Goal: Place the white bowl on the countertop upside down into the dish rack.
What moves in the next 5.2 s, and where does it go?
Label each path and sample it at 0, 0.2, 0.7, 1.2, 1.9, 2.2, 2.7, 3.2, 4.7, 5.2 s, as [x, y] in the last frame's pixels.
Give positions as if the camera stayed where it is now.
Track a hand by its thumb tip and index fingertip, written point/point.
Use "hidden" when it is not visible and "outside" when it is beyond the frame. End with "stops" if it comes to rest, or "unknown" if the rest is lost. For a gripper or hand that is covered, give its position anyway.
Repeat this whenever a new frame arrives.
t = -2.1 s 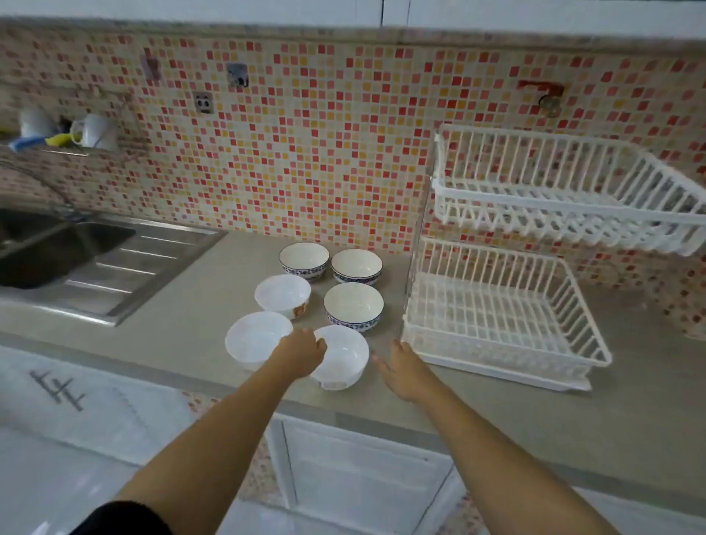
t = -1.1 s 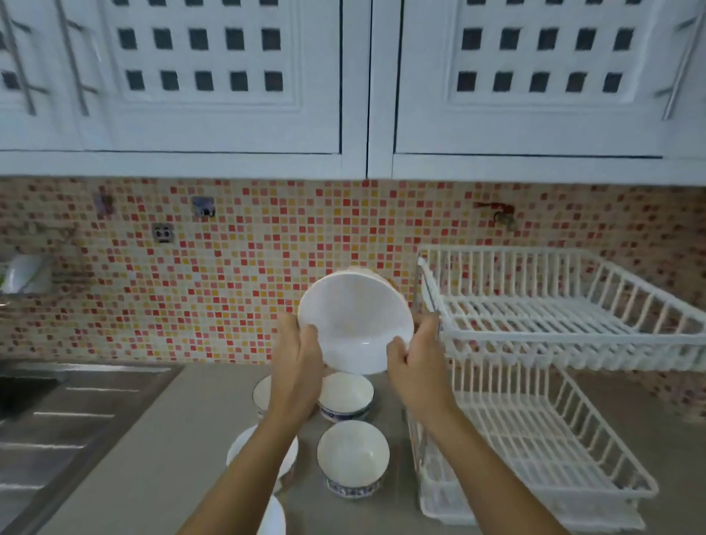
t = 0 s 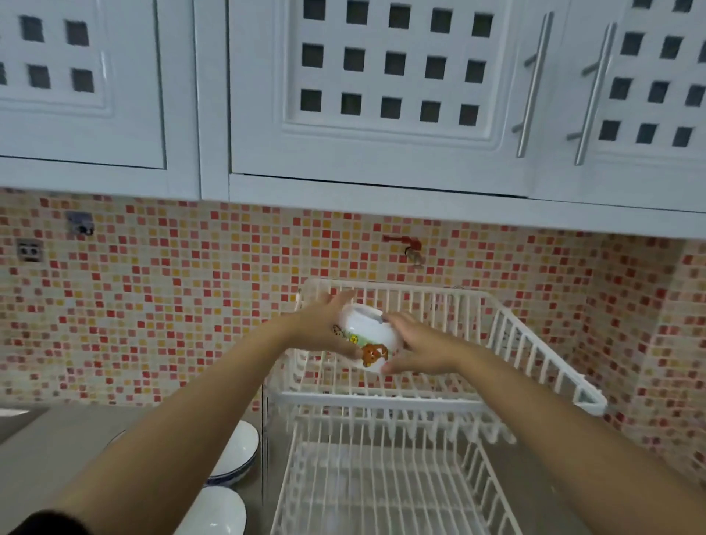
white bowl with colorful cartoon print: outside outside outside outside outside outside [11, 315] [279, 254] [357, 340] [340, 341]
left hand: [362, 357]/[356, 293] [356, 370]/[351, 303] [362, 356]/[351, 302] [175, 319]/[169, 296] outside outside outside/[36, 279] [283, 261]/[295, 213] [344, 324]/[345, 280] [142, 337]/[140, 312]
right hand: [375, 371]/[377, 313] [380, 372]/[377, 316] [372, 360]/[380, 303] [178, 320]/[205, 284] outside outside [171, 327]/[182, 297] [333, 296]/[339, 242] [362, 327]/[370, 281] [165, 337]/[189, 300]

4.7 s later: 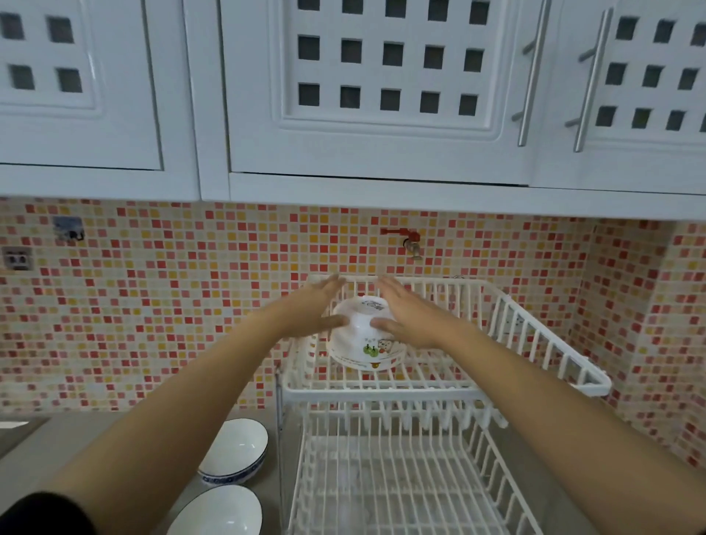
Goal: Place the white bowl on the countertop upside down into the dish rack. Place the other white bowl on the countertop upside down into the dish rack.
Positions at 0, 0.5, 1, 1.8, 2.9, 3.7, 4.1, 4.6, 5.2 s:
white bowl with colorful cartoon print: [366, 334] [354, 327] stops
white bowl with printed base label: outside outside outside [92, 469] [329, 274] [371, 322] [371, 337] stops
left hand: [350, 319]/[348, 274] [147, 342]/[143, 317] outside/[25, 532] [34, 511]/[25, 478] [288, 285]/[294, 247] [359, 360]/[356, 310] [346, 368]/[354, 329] [344, 369]/[361, 326] [289, 303]/[294, 276]
right hand: [369, 321]/[374, 274] [172, 342]/[193, 302] outside/[139, 490] [108, 488]/[143, 427] [384, 304]/[360, 238] [392, 361]/[388, 303] [393, 380]/[393, 323] [391, 376]/[390, 295] [341, 315]/[348, 263]

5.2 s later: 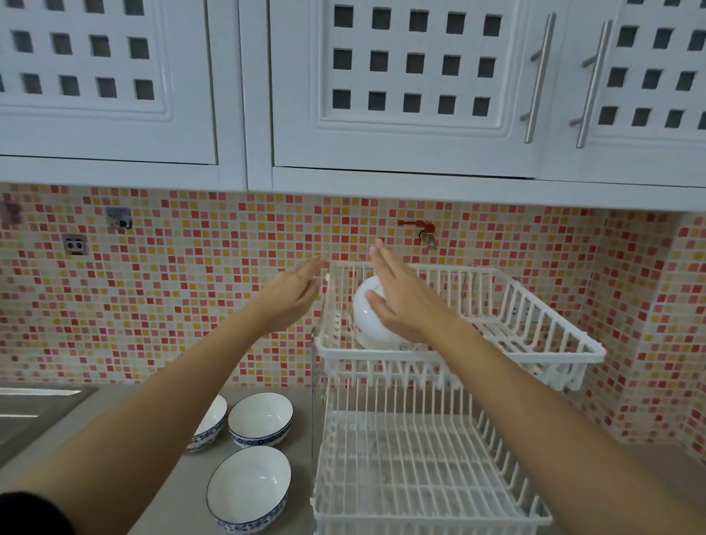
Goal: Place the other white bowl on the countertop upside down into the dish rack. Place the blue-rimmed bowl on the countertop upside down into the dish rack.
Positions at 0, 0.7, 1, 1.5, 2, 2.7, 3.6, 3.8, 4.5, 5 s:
blue-rimmed floral bowl: [249, 489] [249, 489] [244, 485] [223, 439] [193, 278] [452, 249] [511, 275] [500, 285] [493, 309] [488, 318]
left hand: [321, 278]/[324, 257] [197, 423]/[201, 415] [214, 483]/[200, 488] [180, 461]/[190, 434] [153, 293]/[161, 262] [443, 217]/[442, 176] [496, 300]/[487, 246] [488, 309]/[478, 251] [469, 337]/[470, 291] [457, 339]/[466, 288]
right hand: [367, 288]/[373, 244] [246, 440]/[274, 408] [263, 491]/[292, 482] [242, 462]/[264, 437] [244, 283]/[262, 269] [501, 248]/[499, 208] [517, 312]/[509, 264] [509, 319]/[501, 273] [503, 344]/[482, 285] [502, 351]/[479, 294]

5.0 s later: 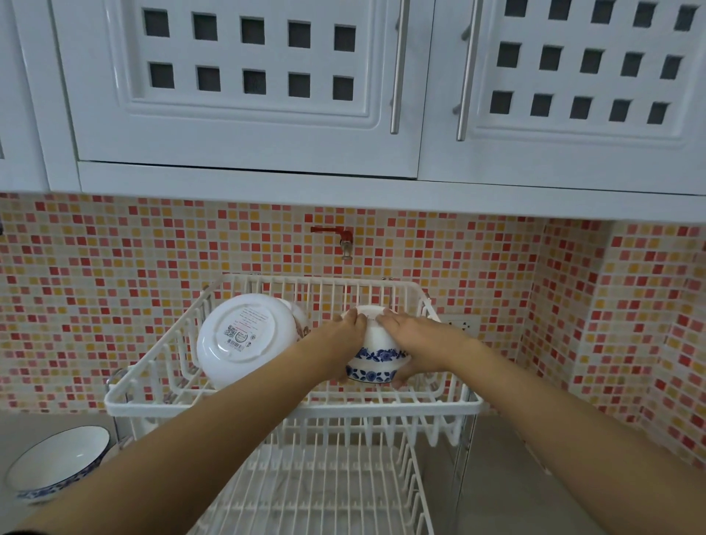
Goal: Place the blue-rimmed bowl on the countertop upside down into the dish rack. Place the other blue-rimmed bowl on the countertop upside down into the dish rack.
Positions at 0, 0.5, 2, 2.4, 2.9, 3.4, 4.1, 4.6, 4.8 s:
blue-rimmed floral bowl: [374, 346] [374, 348] hidden hidden hidden [367, 364] stops
blue-rimmed bowl with geometric band: [60, 463] [60, 463] [60, 463] [90, 449] [1, 431] outside [322, 290] [380, 297] [379, 303]
left hand: [342, 371]/[361, 308] [341, 348]/[358, 294] [79, 479]/[80, 495] [100, 470]/[107, 486] [22, 413]/[42, 403] outside [269, 335]/[299, 232] [351, 332]/[371, 262] [356, 334]/[376, 274]
right hand: [392, 387]/[377, 314] [372, 350]/[378, 298] [147, 456]/[180, 462] [151, 481]/[161, 488] [91, 451]/[116, 426] [31, 300]/[16, 259] [329, 282]/[340, 242] [392, 337]/[389, 258] [393, 344]/[386, 274]

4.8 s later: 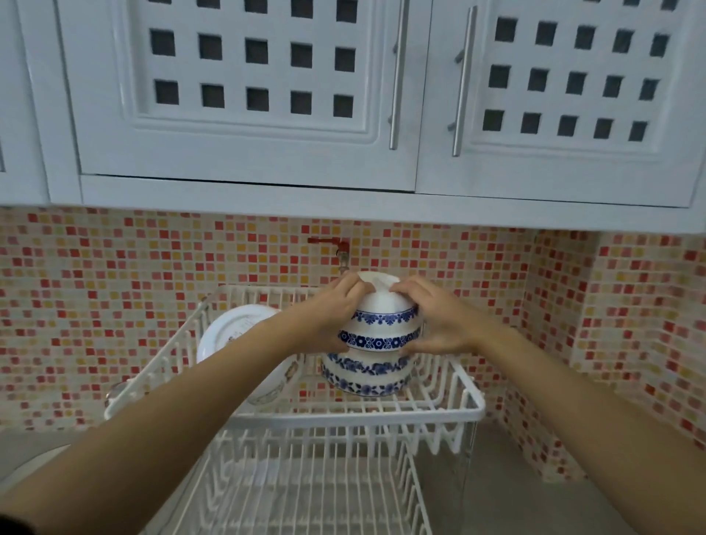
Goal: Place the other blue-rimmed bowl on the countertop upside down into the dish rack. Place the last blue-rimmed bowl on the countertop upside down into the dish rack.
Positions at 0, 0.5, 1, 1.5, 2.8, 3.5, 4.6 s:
blue-rimmed bowl with geometric band: [378, 313] [374, 340] stops
blue-rimmed patterned bowl: [33, 468] [33, 468] [33, 468] hidden [45, 480] [5, 381] [358, 288]
left hand: [357, 345]/[376, 285] [348, 374]/[364, 319] [347, 378]/[365, 316] [204, 269]/[208, 254] outside outside [312, 265]/[313, 250]
right hand: [394, 354]/[386, 285] [391, 377]/[384, 322] [393, 387]/[385, 327] [229, 293]/[252, 252] [68, 492]/[99, 462] [43, 388]/[73, 343] [404, 270]/[393, 250]

